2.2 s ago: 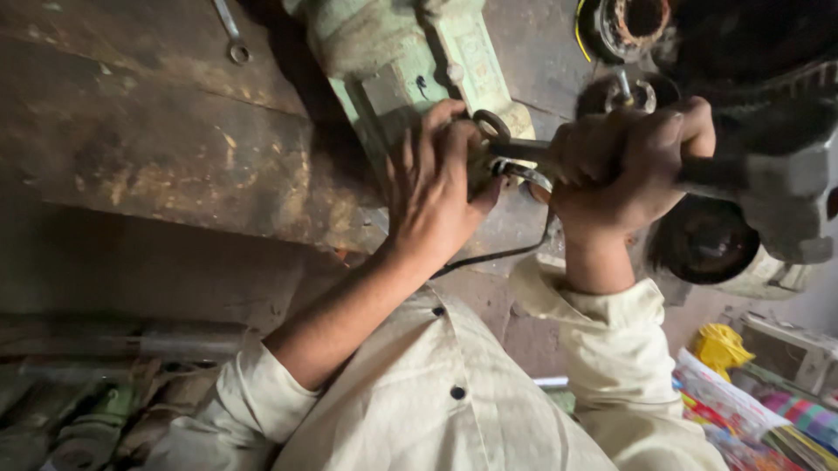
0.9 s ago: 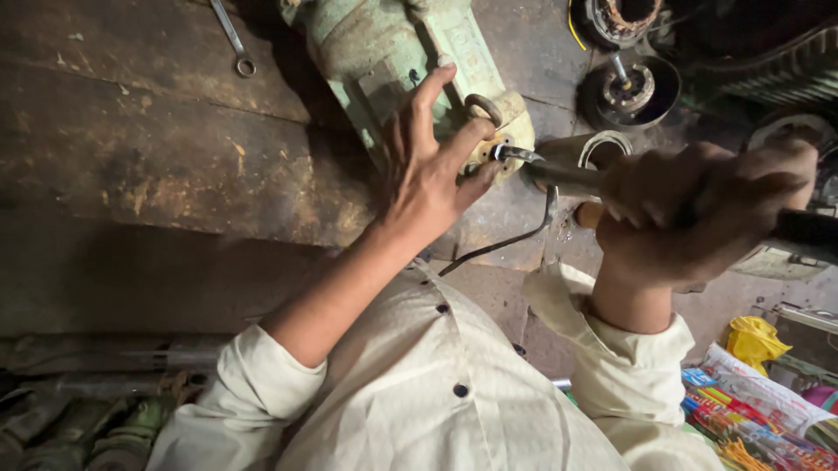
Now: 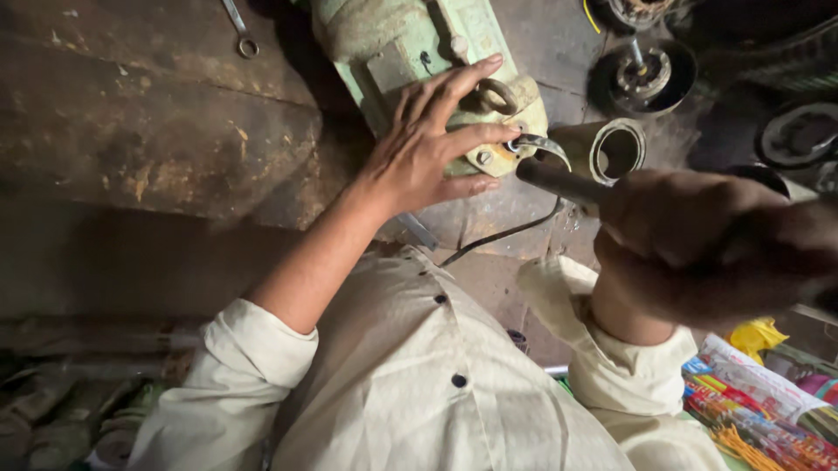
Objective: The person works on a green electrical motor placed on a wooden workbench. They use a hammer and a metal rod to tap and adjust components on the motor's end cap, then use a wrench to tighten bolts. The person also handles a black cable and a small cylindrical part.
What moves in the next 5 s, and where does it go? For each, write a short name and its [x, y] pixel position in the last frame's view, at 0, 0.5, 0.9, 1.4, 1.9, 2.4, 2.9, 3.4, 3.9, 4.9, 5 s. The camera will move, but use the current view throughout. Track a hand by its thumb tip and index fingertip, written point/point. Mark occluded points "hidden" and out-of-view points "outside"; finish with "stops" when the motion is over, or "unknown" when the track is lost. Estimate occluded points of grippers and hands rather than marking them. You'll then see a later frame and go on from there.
metal hammer: [589, 195] [599, 181] [682, 181] [684, 241] [560, 258] [576, 234] [597, 251] [624, 272] stops
black power cable: [557, 209] [557, 209] [557, 209] [557, 209] [557, 209] [557, 209] [557, 188] [560, 193] stops
small black rubber grommet: [512, 144] [512, 144] [512, 144] [512, 144] [512, 144] [512, 152] [493, 200] [498, 210] [496, 224] [527, 248] [531, 250]
left hand: [493, 189]/[510, 138] [489, 189]/[507, 136] [494, 191]/[480, 120] [495, 189]/[484, 126] [514, 126]/[538, 104] [521, 175]/[529, 132] [495, 216]/[501, 185] [501, 223]/[504, 197] [498, 236]/[495, 212] [518, 259]/[533, 231] [521, 256]/[543, 236]
right hand: [666, 206]/[650, 167] [648, 232]/[716, 244] [636, 134]/[621, 157] [751, 259]/[698, 247] [548, 263]/[560, 257] [546, 226]/[561, 210] [534, 189]/[548, 166] [533, 195]/[553, 169] stops

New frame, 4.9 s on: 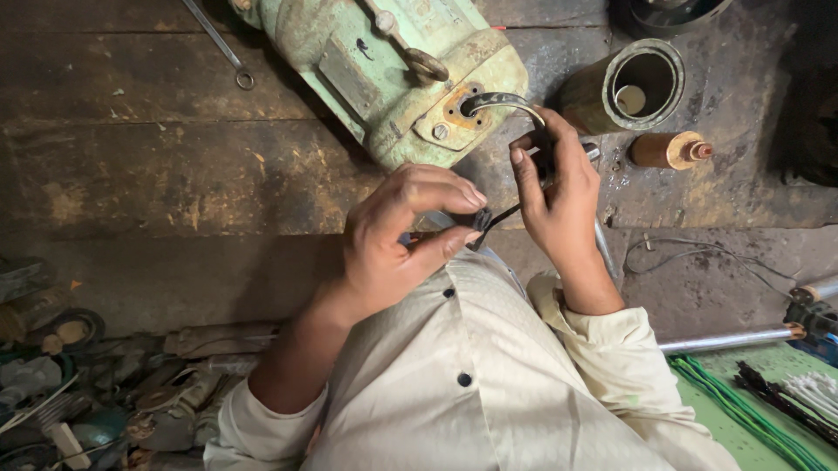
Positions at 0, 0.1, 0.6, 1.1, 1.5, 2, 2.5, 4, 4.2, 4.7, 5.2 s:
black power cable: [543, 141] [544, 140] [544, 140] [531, 155] [531, 152] [535, 154] [511, 110] [474, 120] [474, 125] [474, 129] [483, 125]
small black rubber grommet: [481, 218] [482, 221] [474, 214] [455, 138] [472, 111] [463, 118] [473, 125] [434, 135] [434, 128] hidden hidden
left hand: [472, 233]/[463, 203] [473, 229]/[469, 208] [473, 209]/[465, 190] [459, 153]/[455, 115] [472, 126]/[470, 87] [464, 130]/[457, 105] [478, 136]/[468, 113] [430, 142]/[424, 121] [432, 136]/[427, 114] [452, 118]/[455, 96] [455, 123]/[477, 98]
right hand: [519, 150]/[538, 112] [519, 149]/[538, 111] [520, 146]/[538, 108] [521, 165]/[529, 127] [521, 165]/[526, 125] [527, 163]/[529, 128] [497, 154]/[505, 127] [476, 108]/[490, 134] [474, 140]/[486, 149] [479, 141]/[486, 145] [482, 134]/[489, 141]

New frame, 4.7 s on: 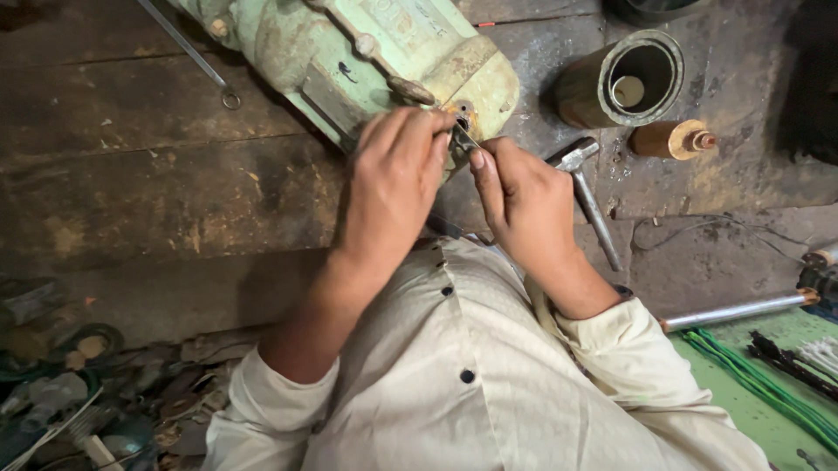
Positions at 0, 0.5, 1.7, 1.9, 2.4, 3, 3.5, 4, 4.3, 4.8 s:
black power cable: [470, 141] [480, 138] [485, 122] [484, 115] [485, 118] [503, 118] [506, 132] [508, 123] [509, 147] [516, 156]
small black rubber grommet: hidden hidden hidden hidden hidden hidden [451, 130] [468, 121] [479, 113] [490, 117]
left hand: [444, 137]/[445, 115] [448, 143]/[470, 117] [450, 127]/[444, 113] [445, 125]/[440, 114] [439, 130]/[444, 112] [439, 131]/[440, 117] [443, 133]/[447, 111] [458, 139]/[467, 104] [471, 133]/[475, 99] [480, 139]/[486, 103]
right hand: [476, 156]/[484, 157] [478, 149]/[487, 153] [477, 135]/[471, 102] [480, 128]/[476, 103] [481, 128]/[475, 103] [481, 144]/[490, 105] [500, 160]/[485, 116] [490, 162]/[508, 104] [504, 197]/[527, 131] [514, 191]/[518, 129]

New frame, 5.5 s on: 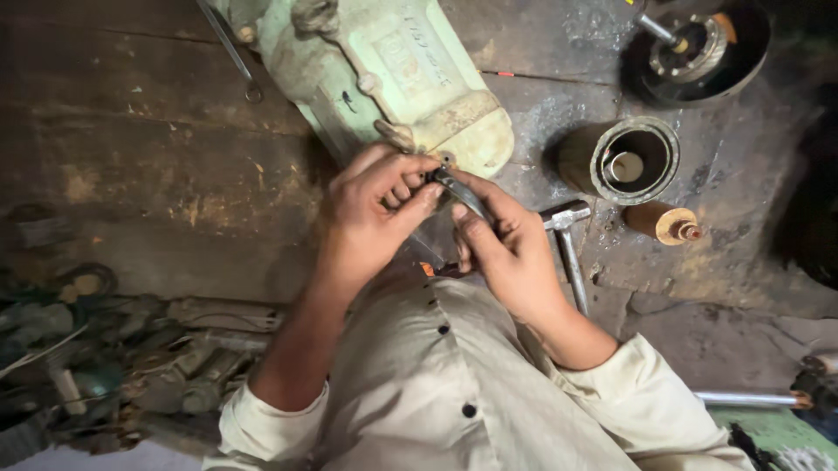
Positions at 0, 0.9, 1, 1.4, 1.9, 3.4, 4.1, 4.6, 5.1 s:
black power cable: [470, 200] [520, 232] [521, 243] [480, 271] [482, 299] [474, 438] [387, 396] outside [537, 457]
small black rubber grommet: [437, 174] [395, 201] [348, 139] stops
left hand: [435, 191]/[432, 163] [422, 207]/[411, 155] [408, 228]/[390, 175] [399, 290]/[402, 262] [458, 365]/[455, 350] [476, 416]/[483, 347] [524, 424]/[535, 408] outside [507, 392]/[497, 368]
right hand: [459, 212]/[450, 177] [489, 258]/[484, 243] [490, 265]/[491, 248] [489, 277]/[492, 263] [530, 335]/[534, 294] [505, 440]/[498, 452] outside outside outside

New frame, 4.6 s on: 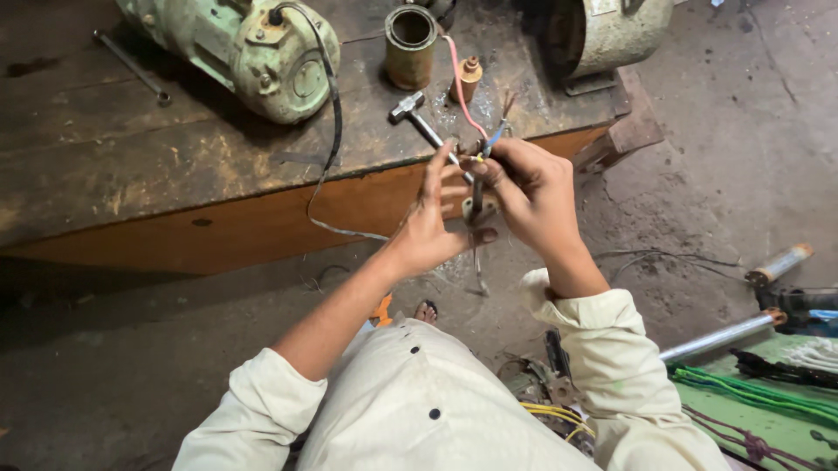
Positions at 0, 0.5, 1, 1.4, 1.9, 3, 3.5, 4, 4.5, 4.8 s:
black power cable: [360, 234] [486, 207] [436, 242] [488, 226] [463, 204] [426, 183] [432, 128] [410, 70] [388, 53] [385, 60]
small black rubber grommet: [276, 16] [276, 16] [276, 16] [276, 16] [276, 16] [276, 16] [276, 16] outside [309, 8] [314, 16]
triangular metal cable gland plate: [478, 208] [396, 223] [312, 238] [312, 238] [312, 238] [404, 116] [403, 97] [422, 71] [403, 40] [398, 54]
left hand: [485, 232]/[462, 163] [465, 242]/[454, 240] [394, 253]/[401, 240] [462, 244]/[447, 234] [370, 191]/[379, 184] [417, 152]/[425, 140] [412, 135]/[416, 112] [311, 30]/[313, 14] [311, 31]/[307, 15] [315, 34]/[312, 22]
right hand: [482, 158]/[482, 145] outside/[833, 144] [779, 250]/[790, 233] [552, 227]/[550, 226] [652, 246]/[656, 241] [430, 205]/[434, 198] [416, 188]/[424, 169] [427, 104]/[435, 79] [408, 81]/[415, 45] [402, 89]/[404, 57]

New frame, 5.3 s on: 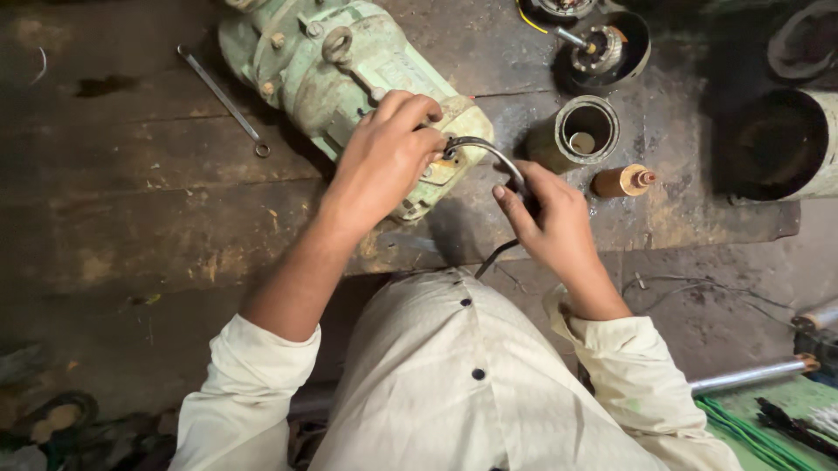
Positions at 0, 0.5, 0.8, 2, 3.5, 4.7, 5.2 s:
black power cable: [516, 177] [478, 147] [464, 146] [470, 142] [458, 165] [459, 155] [557, 177]
small black rubber grommet: [448, 149] [432, 142] [427, 140] [433, 151] hidden hidden hidden
triangular metal cable gland plate: [519, 234] [482, 241] [456, 245] stops
left hand: [433, 154]/[437, 146] [422, 153]/[419, 137] [424, 155]/[422, 134] [423, 148]/[415, 146] [428, 155]/[433, 144] [431, 162]/[428, 152] [445, 163]/[436, 139]
right hand: [500, 191]/[509, 166] [457, 140]/[466, 130] [445, 142]/[449, 135] [452, 152]/[461, 131] [455, 172]/[448, 142] [457, 154]/[452, 127] [549, 224]/[558, 229]

